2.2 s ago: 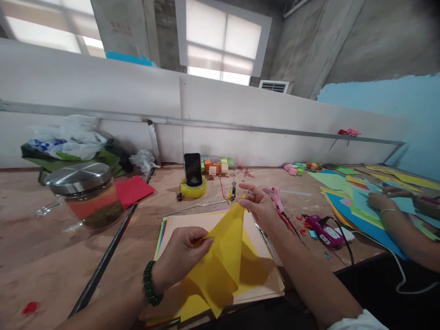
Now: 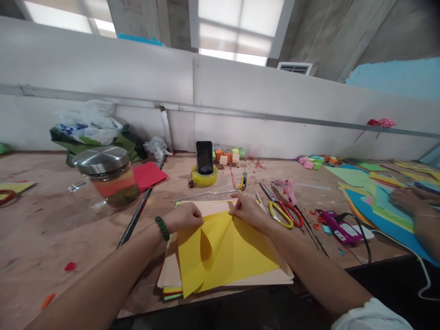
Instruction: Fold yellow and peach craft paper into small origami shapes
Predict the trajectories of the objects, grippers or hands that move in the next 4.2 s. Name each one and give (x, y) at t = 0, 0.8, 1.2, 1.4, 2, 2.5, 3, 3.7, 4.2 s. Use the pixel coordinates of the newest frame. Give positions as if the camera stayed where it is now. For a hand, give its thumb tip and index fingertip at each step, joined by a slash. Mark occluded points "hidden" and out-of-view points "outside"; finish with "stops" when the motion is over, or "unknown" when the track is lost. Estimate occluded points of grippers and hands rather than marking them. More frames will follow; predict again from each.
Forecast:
yellow paper sheet: (223, 252) (225, 253) (228, 254) (231, 251) (224, 249) (223, 248) (224, 251) (210, 204) (205, 192)
left hand: (202, 223)/(193, 228) (211, 221)/(226, 219) (219, 232)/(226, 227) (216, 246)/(221, 243) (197, 287)/(216, 266) (192, 297)/(214, 274) (194, 287)/(215, 267) (195, 203)/(195, 194) (196, 199)/(193, 195)

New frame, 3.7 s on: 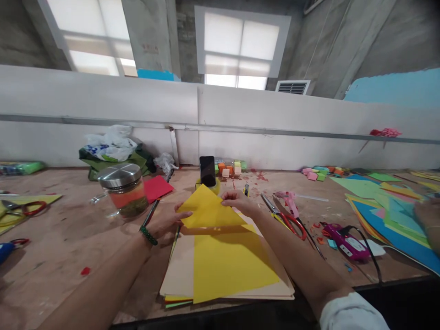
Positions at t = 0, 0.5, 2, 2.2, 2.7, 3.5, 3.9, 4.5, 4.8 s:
yellow paper sheet: (212, 214) (207, 203) (213, 225) (219, 235) (221, 240) (222, 243) stops
left hand: (197, 213)/(198, 205) (199, 210)/(197, 206) (185, 200)/(185, 194) (201, 222)/(209, 218) (206, 231)/(211, 225) (207, 231)/(213, 228) (208, 237)/(217, 236) (205, 240)/(216, 237) (202, 240)/(209, 239)
right hand: (220, 204)/(222, 203) (219, 198)/(222, 191) (216, 210)/(216, 204) (217, 215)/(215, 209) (217, 215)/(214, 209) (218, 214)/(214, 209) (219, 216)/(214, 210) (220, 216)/(217, 207) (220, 216)/(216, 206)

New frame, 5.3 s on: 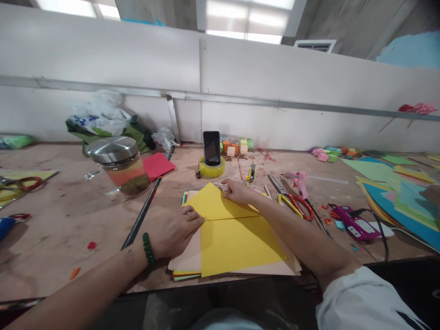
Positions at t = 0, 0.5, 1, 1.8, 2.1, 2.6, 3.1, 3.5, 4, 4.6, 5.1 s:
yellow paper sheet: (227, 224) (224, 237) (225, 226) (227, 224) (225, 220) (212, 214) (223, 242) (222, 235) (220, 235) (221, 233) (220, 231)
left hand: (197, 226)/(205, 224) (200, 227)/(202, 228) (199, 227)/(208, 222) (194, 228)/(203, 225) (194, 230)/(201, 228) (189, 211)/(190, 196) (200, 261)/(205, 254) (202, 231)/(189, 239) (203, 229)/(188, 240) (203, 227)/(187, 238) (204, 227)/(187, 237)
right hand: (225, 195)/(221, 183) (215, 223)/(214, 224) (249, 225)/(242, 225) (226, 200)/(229, 192) (219, 198)/(222, 194) (227, 195)/(225, 198) (248, 257)/(236, 248) (240, 234)/(250, 249) (239, 235)/(249, 245) (238, 233)/(249, 245) (240, 230)/(249, 242)

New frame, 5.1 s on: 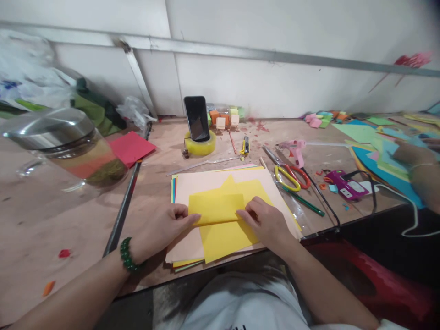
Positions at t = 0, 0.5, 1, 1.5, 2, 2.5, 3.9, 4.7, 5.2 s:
yellow paper sheet: (219, 214) (219, 215) (218, 215) (218, 215) (218, 216) (220, 215) (224, 220) (236, 216) (236, 216)
green craft knife: (307, 204) (307, 204) (307, 204) (307, 204) (307, 204) (307, 204) (307, 204) (311, 198) (313, 195)
left hand: (200, 214)/(182, 227) (200, 216)/(182, 230) (199, 214)/(183, 227) (200, 215)/(183, 227) (199, 217)/(182, 230) (195, 218)/(199, 196) (184, 241)/(194, 243) (205, 223)/(212, 219) (216, 216)/(210, 203)
right hand: (239, 209)/(249, 220) (239, 213)/(250, 223) (240, 212)/(248, 220) (240, 211)/(248, 221) (240, 214)/(247, 221) (242, 212)/(242, 197) (252, 224)/(246, 230) (302, 198)/(299, 197) (321, 207)/(316, 208)

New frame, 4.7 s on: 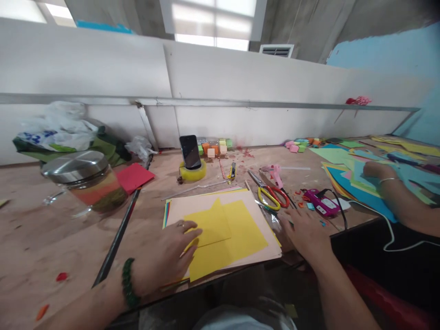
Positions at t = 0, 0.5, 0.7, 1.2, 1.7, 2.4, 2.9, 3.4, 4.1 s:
green craft knife: (287, 217) (288, 213) (261, 216) (255, 226) (255, 246) (252, 255) (245, 257) (248, 254) (237, 259)
left hand: (192, 243)/(199, 239) (204, 237)/(199, 224) (201, 235)/(196, 229) (205, 234)/(200, 235) (207, 234)/(218, 217) (217, 246)/(227, 232) (217, 245)/(227, 231) (217, 238)/(226, 222) (212, 241)/(223, 227)
right hand: (280, 217)/(279, 216) (293, 223)/(292, 225) (278, 227)/(274, 228) (263, 230)/(258, 230) (266, 247)/(257, 245) (266, 257)/(258, 256) (261, 260)/(253, 259) (262, 257)/(254, 254) (255, 261)/(246, 259)

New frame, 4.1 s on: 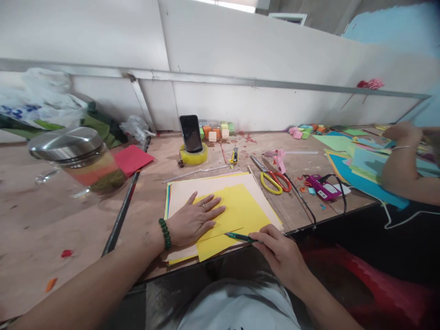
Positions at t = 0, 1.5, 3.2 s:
yellow paper sheet: (229, 218) hidden (218, 221)
green craft knife: (241, 237) (219, 246) (289, 204)
right hand: (259, 240)/(250, 238) (238, 247)/(228, 246) (254, 236)/(249, 242)

